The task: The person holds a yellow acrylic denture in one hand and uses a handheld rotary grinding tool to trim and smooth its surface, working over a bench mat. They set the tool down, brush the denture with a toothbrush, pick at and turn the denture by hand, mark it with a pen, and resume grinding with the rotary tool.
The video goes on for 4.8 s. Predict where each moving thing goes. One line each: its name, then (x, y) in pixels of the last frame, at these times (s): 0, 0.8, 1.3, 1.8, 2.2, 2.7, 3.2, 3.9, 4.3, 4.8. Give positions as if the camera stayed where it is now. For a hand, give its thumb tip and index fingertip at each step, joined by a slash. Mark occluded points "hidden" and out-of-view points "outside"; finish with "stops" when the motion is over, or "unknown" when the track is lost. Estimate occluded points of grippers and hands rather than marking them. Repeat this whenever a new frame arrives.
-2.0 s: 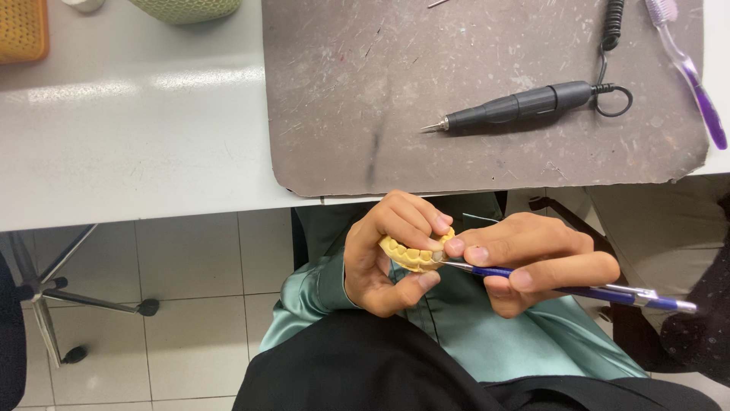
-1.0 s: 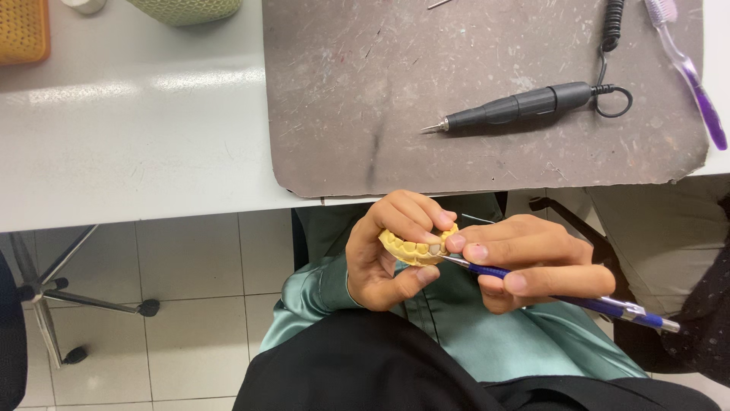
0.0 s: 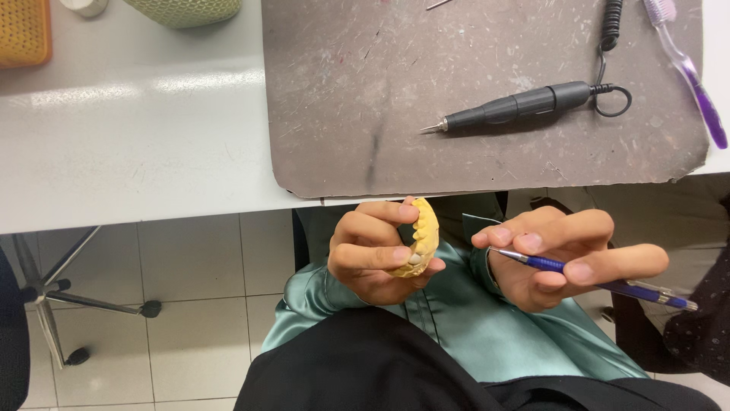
yellow denture model: (423, 241) (444, 193) (442, 176) (446, 180) (442, 168) (422, 163) (432, 162) (431, 162) (432, 152) (427, 159)
blue mechanical pencil: (593, 277) (545, 207) (505, 181) (525, 157) (530, 130) (523, 140) (522, 139) (521, 149) (507, 197) (496, 203)
left hand: (445, 264)/(402, 251) (449, 212)/(445, 188) (449, 194)/(441, 161) (458, 191)/(450, 165) (447, 182)/(436, 160) (433, 179)/(420, 152) (444, 174)/(433, 147) (441, 179)/(426, 154) (438, 178)/(418, 157) (445, 179)/(430, 174)
right hand: (543, 267)/(580, 259) (541, 207)/(497, 175) (508, 188)/(441, 161) (541, 155)/(467, 142) (510, 112)/(480, 123) (453, 137)/(474, 127) (454, 128)/(475, 122) (487, 128)/(486, 119) (494, 184)/(505, 160) (471, 181)/(493, 168)

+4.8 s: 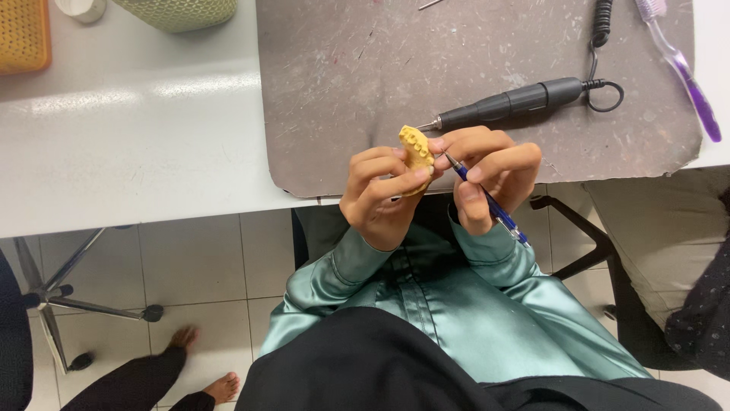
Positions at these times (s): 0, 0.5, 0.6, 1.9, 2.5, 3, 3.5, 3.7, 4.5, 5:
yellow denture model: (417, 158) (438, 185) (447, 200) (439, 215) (431, 191) (432, 208) (436, 220) (436, 221) (436, 225) (435, 226)
blue mechanical pencil: (487, 199) (493, 236) (492, 255) (511, 251) (510, 225) (520, 212) (526, 219) (526, 219) (523, 228) (521, 231)
left hand: (437, 177)/(421, 172) (438, 198)/(425, 200) (444, 214)/(427, 213) (440, 240)/(436, 240) (440, 214)/(441, 215) (441, 214)/(440, 184) (445, 216)/(446, 195) (443, 215)/(446, 197) (434, 218)/(441, 199) (433, 218)/(440, 202)
right hand: (462, 177)/(483, 164) (466, 226)/(499, 213) (463, 247)/(494, 236) (491, 268)/(498, 242) (455, 231)/(489, 196) (464, 219)/(483, 192) (468, 224)/(489, 199) (469, 225)/(490, 201) (466, 234)/(487, 209) (466, 235)/(486, 213)

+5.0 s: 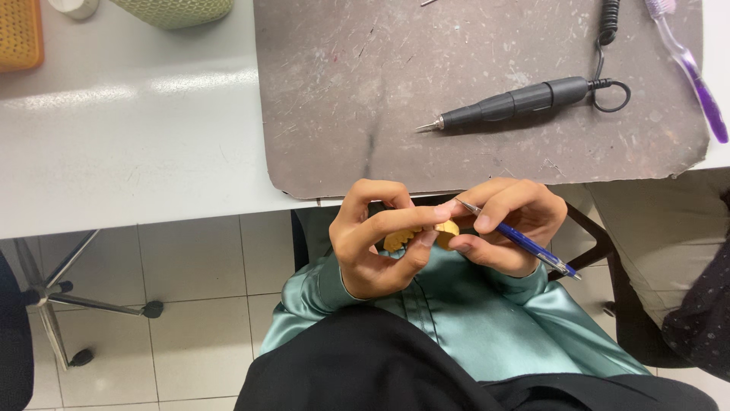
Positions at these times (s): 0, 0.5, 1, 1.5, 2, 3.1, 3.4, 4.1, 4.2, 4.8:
yellow denture model: (431, 232) (407, 211) (395, 212) (392, 216) (401, 228) (393, 171) (397, 164) (399, 160) (397, 164) (399, 158)
blue mechanical pencil: (518, 239) (597, 183) (512, 54) (493, 48) stops
black rotary grinding tool: (511, 104) (511, 104) (511, 104) (514, 103) (591, 94) (514, 175) (499, 186) stops
left hand: (429, 223)/(436, 208) (421, 210)/(405, 187) (416, 209)/(398, 189) (409, 214)/(376, 199) (419, 225)/(385, 214) (402, 169)/(380, 156) (403, 166)/(380, 153) (407, 161)/(402, 143) (407, 161)/(411, 142) (409, 161)/(395, 133)
right hand: (462, 241)/(483, 218) (516, 179)/(509, 160) (531, 74)/(555, 62) (487, 105)/(498, 90) (582, 115)/(620, 72) (445, 178)/(450, 147) (434, 171)/(445, 149) (424, 168)/(446, 149) stops

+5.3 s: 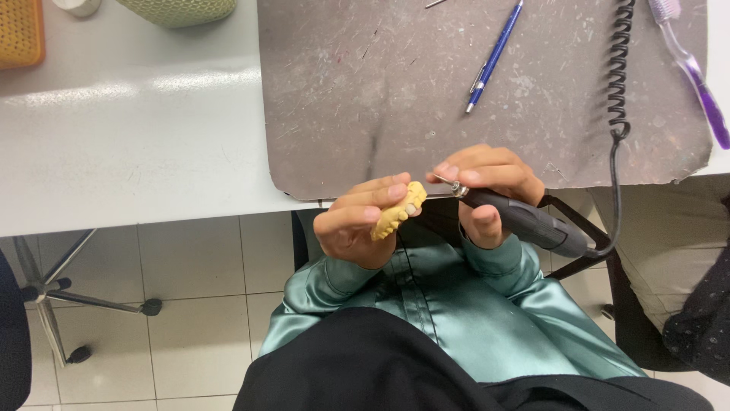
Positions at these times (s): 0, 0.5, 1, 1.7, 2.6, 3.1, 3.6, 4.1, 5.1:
yellow denture model: (399, 210) (409, 230) (409, 249) (412, 251) (410, 247) (414, 249) stops
black rotary grinding tool: (524, 220) (539, 252) (550, 277) (550, 292) (539, 293) (541, 298) (535, 303) stops
left hand: (407, 214)/(370, 204) (421, 231)/(390, 224) (429, 240)/(403, 231) (433, 242)/(407, 231) (431, 238)/(402, 234) (429, 246)/(404, 243) (429, 248)/(404, 246) (429, 247)/(404, 246) (425, 252)/(404, 250)
right hand: (477, 220)/(466, 176) (458, 253)/(482, 233) (456, 260)/(485, 245) (453, 263)/(477, 254) (450, 263)/(474, 255) (449, 265)/(476, 260) (445, 266)/(473, 261) (444, 265)/(473, 261) (448, 272)/(478, 269)

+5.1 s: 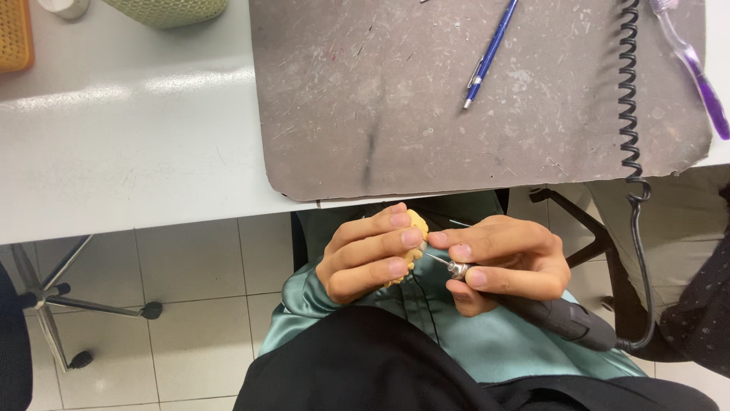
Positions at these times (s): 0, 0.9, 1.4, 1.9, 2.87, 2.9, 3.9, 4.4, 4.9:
left hand: (420, 254)/(399, 255) (420, 269)/(392, 269) (417, 269)/(392, 265) (417, 264)/(389, 262) (419, 265)/(388, 263) (420, 265)/(389, 263) (416, 271)/(393, 264) stops

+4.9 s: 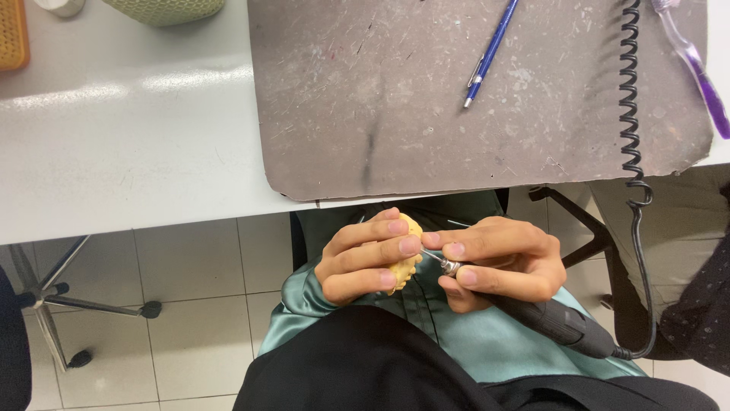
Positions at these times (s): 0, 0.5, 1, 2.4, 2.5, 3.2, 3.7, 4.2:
black rotary grinding tool: (530, 308) (543, 296) stops
left hand: (413, 272)/(389, 265) (419, 262)/(384, 262) (422, 254)/(385, 260) (424, 250)/(384, 259) (424, 253)/(385, 259) (420, 258)/(385, 262) (421, 256)/(386, 259) (422, 251)/(384, 256)

